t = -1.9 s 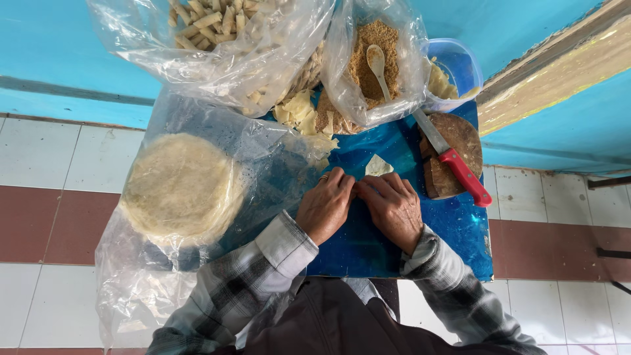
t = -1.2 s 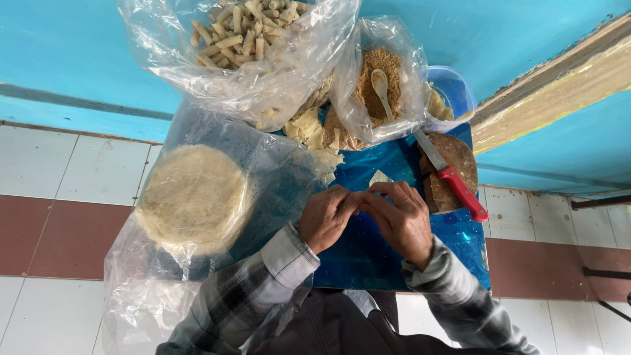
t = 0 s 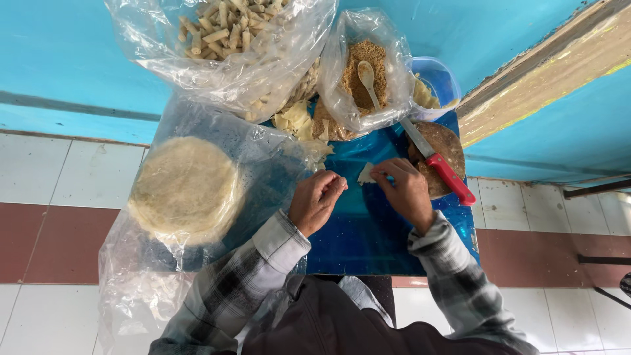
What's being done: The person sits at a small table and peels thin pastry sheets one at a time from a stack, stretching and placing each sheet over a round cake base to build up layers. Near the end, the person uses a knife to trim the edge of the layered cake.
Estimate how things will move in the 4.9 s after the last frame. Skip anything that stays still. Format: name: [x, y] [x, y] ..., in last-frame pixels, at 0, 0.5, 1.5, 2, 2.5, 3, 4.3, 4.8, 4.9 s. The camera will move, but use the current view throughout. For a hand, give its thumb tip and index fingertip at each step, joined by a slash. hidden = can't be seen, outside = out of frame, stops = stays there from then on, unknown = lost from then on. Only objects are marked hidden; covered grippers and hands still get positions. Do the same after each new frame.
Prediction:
small pastry wrapper piece: [368, 175] [374, 178] [352, 209] stops
small plastic spoon: [369, 84] [369, 84] [369, 84] [369, 84] [369, 84] [369, 84] [370, 81] [374, 62] [366, 88]
left hand: [345, 180]/[342, 187] [350, 192]/[351, 187] [346, 214]/[350, 212] [351, 222]/[351, 211] [343, 219]/[344, 210] [345, 222]/[346, 213] [342, 218]/[342, 211] [335, 207]/[329, 202] [331, 203]/[328, 198]
right hand: [373, 175]/[375, 170] [377, 188]/[385, 178] [382, 223]/[371, 212] [438, 122]/[443, 96] [444, 104]/[429, 93] [421, 146]/[407, 125] [368, 80]/[378, 77] [373, 69]/[376, 67] [372, 74]/[374, 72]

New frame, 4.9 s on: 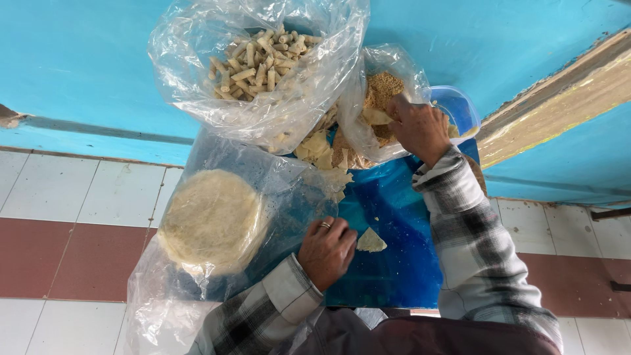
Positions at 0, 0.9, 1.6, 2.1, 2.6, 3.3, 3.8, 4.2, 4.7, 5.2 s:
small plastic spoon: [385, 118] [418, 132] [396, 249] [392, 252] [424, 179] [416, 135] [396, 138] [426, 148] [401, 252] [400, 248]
left hand: [354, 243]/[351, 238] [359, 251]/[356, 245] [370, 264]/[371, 241] [375, 264]/[372, 242] [366, 259]/[362, 248] [365, 251]/[360, 251] [366, 260]/[363, 257] [367, 260]/[361, 257] [385, 258]/[381, 232] [381, 259]/[383, 235]
right hand: [395, 113]/[396, 110] [432, 133]/[431, 128] [413, 256]/[408, 247] [420, 269]/[406, 253] [440, 189]/[437, 183] [429, 131]/[426, 130] [401, 129]/[400, 128] [440, 149]/[437, 144] [413, 256]/[410, 248] [417, 253]/[413, 243]

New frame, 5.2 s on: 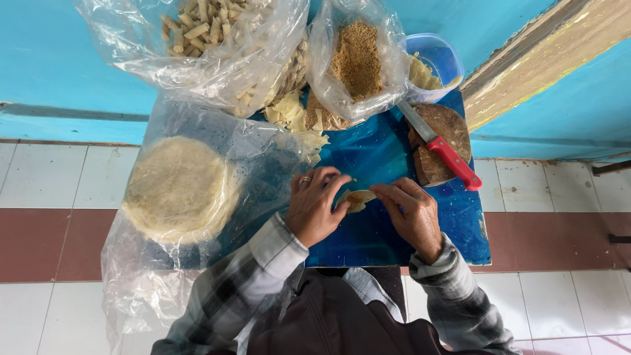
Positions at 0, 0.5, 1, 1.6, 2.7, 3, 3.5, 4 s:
small plastic spoon: [370, 195] [384, 67] [369, 74] stops
left hand: [347, 205]/[346, 180] [334, 209]/[328, 201] [335, 207]/[330, 202] [338, 206]/[335, 200] [341, 197]/[339, 195] [342, 194]/[341, 195] [340, 194]/[340, 193] [345, 193]/[344, 186]
right hand: [381, 195]/[376, 186] [393, 61]/[391, 55] [358, 203]/[362, 190] [354, 205]/[356, 187] [348, 199]/[351, 194] [350, 202]/[349, 198] [349, 194]/[350, 189] [349, 190]/[354, 186]

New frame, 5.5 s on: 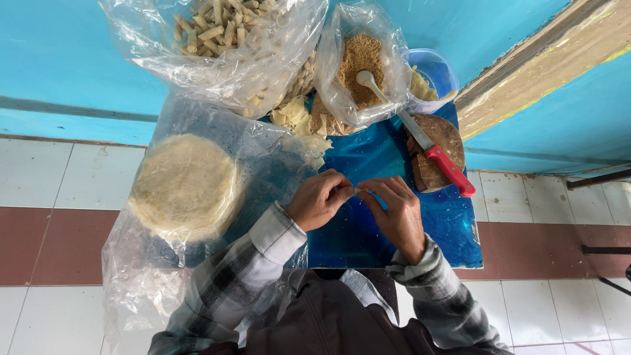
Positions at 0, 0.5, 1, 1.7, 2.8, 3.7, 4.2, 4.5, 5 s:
small pastry wrapper piece: [355, 190] [294, 145] outside hidden hidden hidden hidden hidden hidden
clear plastic bag of round pastry sheets: [201, 205] [201, 205] [201, 205] [201, 205] [193, 226] [215, 208] [226, 314] outside outside
left hand: [354, 190]/[348, 190] [288, 156]/[286, 142] outside [177, 110]/[166, 89] [205, 228]/[173, 208] [155, 249]/[112, 239] [205, 341]/[215, 331] outside outside
right hand: [360, 195]/[361, 184] [396, 200]/[391, 190] [349, 240]/[355, 216] [445, 191]/[446, 189] [308, 171]/[297, 154] [348, 120]/[344, 118] outside/[281, 329] outside/[320, 352] outside

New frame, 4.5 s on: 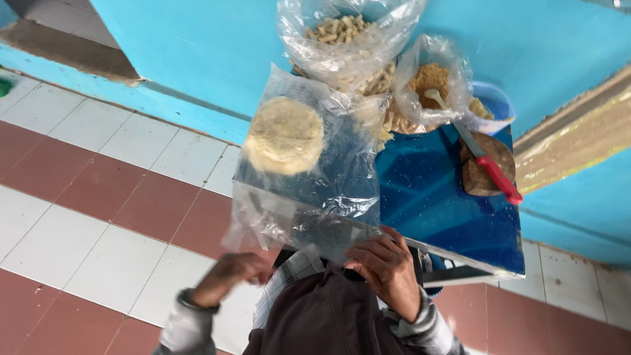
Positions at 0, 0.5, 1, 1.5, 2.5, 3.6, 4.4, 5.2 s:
clear plastic bag of round pastry sheets: [306, 168] [295, 159] [294, 159] [288, 166] [297, 139] [299, 139] [296, 140] [296, 145]
left hand: [251, 259]/[266, 264] [315, 268]/[303, 255] [302, 231]/[305, 218] [281, 178]/[280, 142] [295, 162]/[282, 135] [298, 142]/[294, 112] [291, 141]/[290, 122] [288, 143]/[287, 129]
right hand: [348, 266]/[350, 251] [331, 253]/[328, 237] [322, 187]/[330, 173] [305, 238]/[288, 212] [287, 114]/[283, 94] [291, 146]/[289, 124] [278, 149]/[276, 129] [270, 146]/[269, 131]

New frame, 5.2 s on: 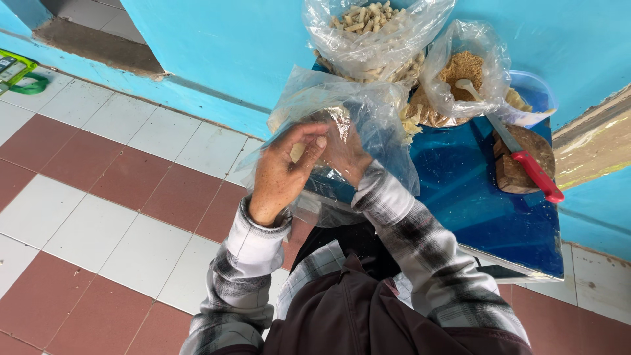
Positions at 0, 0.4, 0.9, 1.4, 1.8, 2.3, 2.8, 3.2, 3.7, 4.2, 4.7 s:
clear plastic bag of round pastry sheets: [335, 145] [333, 145] [333, 144] [333, 144] [335, 145] [335, 137] [336, 136] [339, 147] [345, 167] [340, 162] [340, 162]
thin bunch of round pastry sheets: hidden hidden hidden hidden [304, 122] [312, 104] [316, 99] [323, 127] [357, 268] [491, 316] [380, 187]
left hand: [325, 142]/[325, 128] [318, 140]/[318, 128] [293, 141]/[293, 123] [299, 140]/[290, 110] [302, 165]/[302, 136] [319, 135]/[313, 119] [327, 134]/[319, 110] [340, 135]/[330, 107] [344, 179]/[332, 145] [207, 236]/[210, 222] [393, 263]/[402, 238]
right hand: [302, 143]/[301, 128] [301, 138]/[299, 121] [309, 125]/[301, 107] [308, 122]/[296, 104] [304, 108]/[300, 85] [323, 80]/[329, 85] [328, 72]/[336, 63] [321, 118]/[326, 100] [372, 276]/[366, 258] [536, 338]/[524, 312] [409, 181]/[413, 164]

